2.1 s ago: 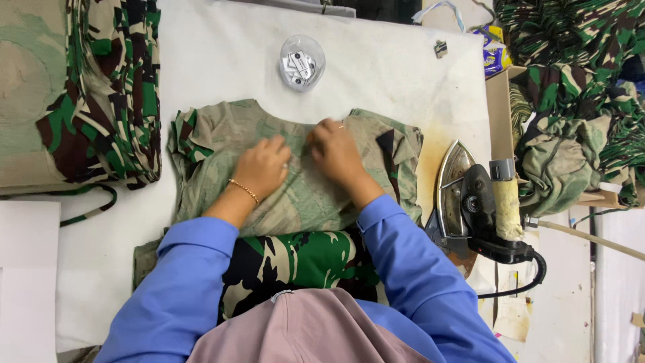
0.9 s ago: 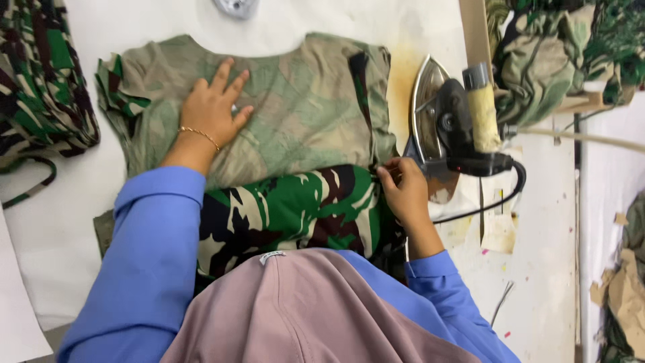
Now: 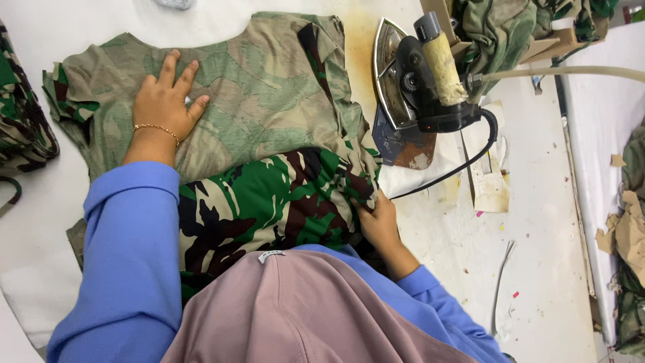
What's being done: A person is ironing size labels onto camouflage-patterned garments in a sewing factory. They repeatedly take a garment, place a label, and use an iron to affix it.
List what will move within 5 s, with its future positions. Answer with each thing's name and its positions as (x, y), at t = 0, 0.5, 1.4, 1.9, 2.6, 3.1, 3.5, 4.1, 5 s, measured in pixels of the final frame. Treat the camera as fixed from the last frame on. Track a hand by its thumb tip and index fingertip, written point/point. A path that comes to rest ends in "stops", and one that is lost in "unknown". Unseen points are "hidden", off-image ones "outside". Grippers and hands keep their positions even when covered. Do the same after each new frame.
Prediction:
folded stack of camouflage panels: (262, 207) (264, 206) (259, 205) (264, 205) (283, 198) (276, 191) (257, 196) stops
small bunch of white labels: (187, 100) (188, 101) (188, 101) (186, 100) (186, 105) (188, 102) (187, 102) (198, 108) (208, 165)
left hand: (206, 97)/(194, 61) (206, 96)/(194, 61) (206, 97)/(194, 62) (203, 96)/(192, 63) (204, 101)/(194, 67) (205, 101)/(193, 66) (203, 100)/(192, 65) (201, 113)/(197, 97) (148, 104)/(141, 92)
right hand: (355, 200)/(359, 186) (350, 212)/(345, 181) (324, 198)/(331, 178) (354, 187)/(353, 186) (395, 161)/(403, 157) (365, 155)/(385, 157) (290, 58)/(313, 45) (262, 86)/(251, 66) (298, 81)/(305, 42)

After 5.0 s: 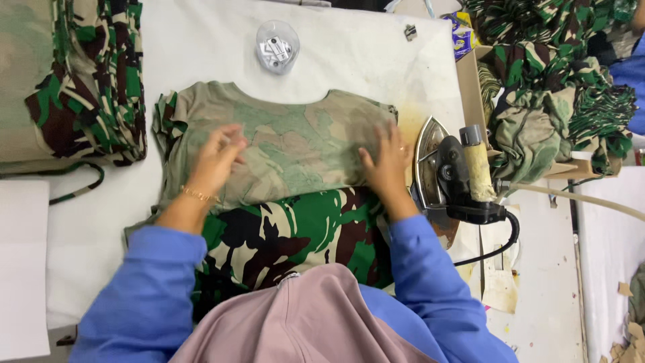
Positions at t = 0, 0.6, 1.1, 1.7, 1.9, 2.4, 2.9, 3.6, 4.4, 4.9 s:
steam iron with taped handle: (458, 173) (458, 173) (458, 173) (458, 173) (458, 173) (458, 173) (458, 173) (458, 173) (316, 127) (312, 126)
white XL size label: hidden hidden (290, 258) (283, 130) (285, 130) (284, 126) stops
small bunch of white labels: (276, 201) (281, 253) (279, 245) hidden hidden hidden hidden hidden hidden hidden
left hand: (244, 141)/(238, 130) (278, 232)/(298, 213) (285, 238)/(295, 214) (274, 135)/(267, 124) (275, 140)/(269, 116) (275, 135)/(271, 118) (277, 136)/(274, 118) (245, 175)/(246, 155) (230, 197)/(230, 199) (233, 197)/(231, 199)
right hand: (359, 151)/(374, 124) (293, 250)/(290, 230) (294, 259)/(295, 259) (283, 126)/(282, 119) (290, 139)/(289, 116) (290, 133)/(291, 116) (290, 132)/(293, 117) (427, 143)/(431, 118) (295, 124)/(301, 104) (280, 107)/(303, 96)

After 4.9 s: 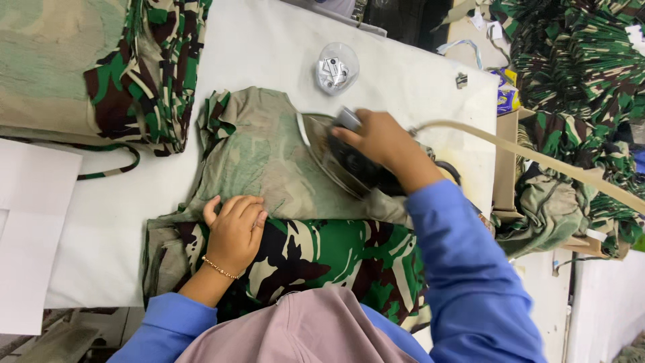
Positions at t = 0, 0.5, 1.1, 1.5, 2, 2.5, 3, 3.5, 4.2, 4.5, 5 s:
steam iron with taped handle: (361, 159) (485, 229) stops
folded stack of camouflage panels: (302, 259) (302, 259) (302, 259) (302, 259) (302, 259) (302, 259) (312, 239) (292, 251) stops
small bunch of white labels: hidden hidden (278, 301) (283, 312) (262, 311) (244, 285) (224, 256) (223, 312) (249, 313) (282, 303) (288, 304)
left hand: (266, 213)/(262, 214) (263, 213)/(266, 212) (290, 300)/(288, 289) (293, 318)/(290, 308) (282, 300)/(281, 299) (228, 330)/(258, 299) (219, 251)/(246, 227) (235, 316)/(245, 296) (266, 316)/(262, 310) (286, 304)/(284, 297) (289, 301)/(287, 296)
right hand: (334, 133)/(356, 126) (480, 197)/(499, 199) (311, 324)/(318, 290) (316, 315)/(326, 311) (328, 303)/(337, 302) (331, 330)/(334, 305) (438, 268)/(435, 256) (364, 328)/(368, 309) (320, 289)/(319, 295) stops

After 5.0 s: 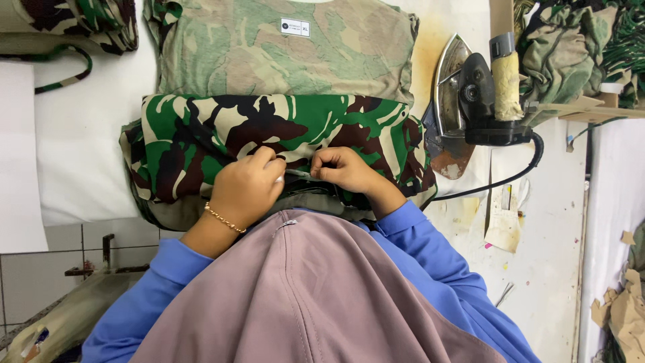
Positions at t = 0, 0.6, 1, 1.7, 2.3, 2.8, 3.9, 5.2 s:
camouflage shirt panel: (280, 139) (284, 139) (277, 131) (285, 40) (289, 43) (288, 37) (284, 54) (284, 55)
small bunch of white labels: (279, 179) (244, 176) (101, 133) hidden hidden (260, 37) hidden hidden
left hand: (279, 176)/(276, 172) (241, 184)/(241, 171) (133, 138)/(144, 122) outside outside (259, 45)/(257, 35) (297, 61)/(309, 43) (331, 63)/(342, 20)
right hand: (312, 174)/(314, 177) (333, 183)/(331, 163) (413, 143)/(403, 134) (370, 8)/(377, 4) (391, 8)/outside (378, 43)/(391, 13) (349, 11)/(359, 4) (353, 0)/outside

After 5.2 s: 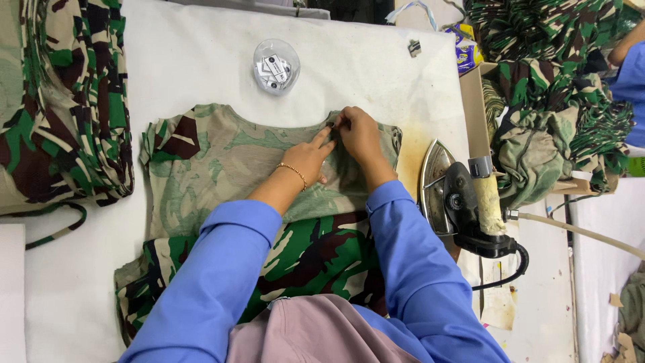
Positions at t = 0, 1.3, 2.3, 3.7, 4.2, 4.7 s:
white XL size label: hidden hidden (277, 273) (287, 173) (284, 155) (284, 152)
left hand: (323, 184)/(332, 144) (251, 174)/(231, 129) (265, 260)/(291, 235) (275, 186)/(264, 173) (271, 164)/(270, 147) (271, 163)/(270, 146)
right hand: (341, 126)/(340, 124) (307, 161)/(303, 134) (279, 289)/(285, 264) (291, 174)/(296, 168) (290, 164)/(290, 146) (292, 164)/(291, 146)

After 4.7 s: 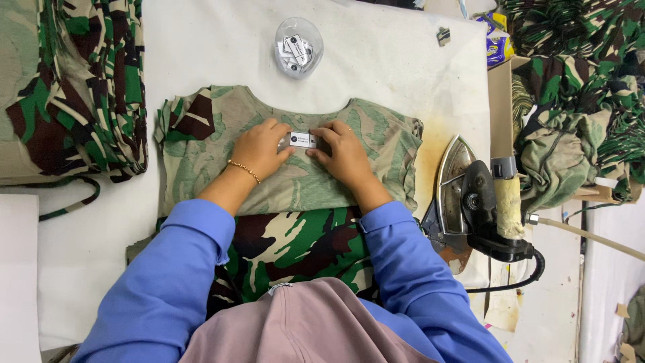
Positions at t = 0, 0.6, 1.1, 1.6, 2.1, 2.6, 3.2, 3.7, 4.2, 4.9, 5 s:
steam iron with taped handle: (484, 202) (484, 202) (484, 202) (475, 204) (327, 146) (396, 166) (479, 206) stops
camouflage shirt panel: hidden hidden hidden hidden hidden hidden hidden (289, 284) (291, 281) (312, 208) (308, 182)
small bunch of white labels: hidden hidden hidden (216, 187) (230, 181) (243, 176) (242, 180) (228, 308) (275, 311) (182, 173) hidden
left hand: (289, 151)/(289, 133) (289, 151)/(289, 134) (287, 152)/(285, 130) (212, 197)/(220, 169) (237, 179)/(237, 178) (243, 175)/(239, 175) (241, 180)/(240, 178) (247, 307)/(243, 300) (298, 318)/(283, 291) (203, 202)/(213, 182) (221, 158)/(224, 144)
right hand: (310, 153)/(311, 134) (312, 150)/(313, 134) (317, 151)/(319, 128) (472, 181)/(490, 180) (294, 128)/(315, 112) (370, 135)/(398, 134) (373, 217)/(380, 208) (274, 336)/(286, 302) (307, 256)/(306, 264) (425, 195)/(416, 180) (404, 167)/(399, 162)

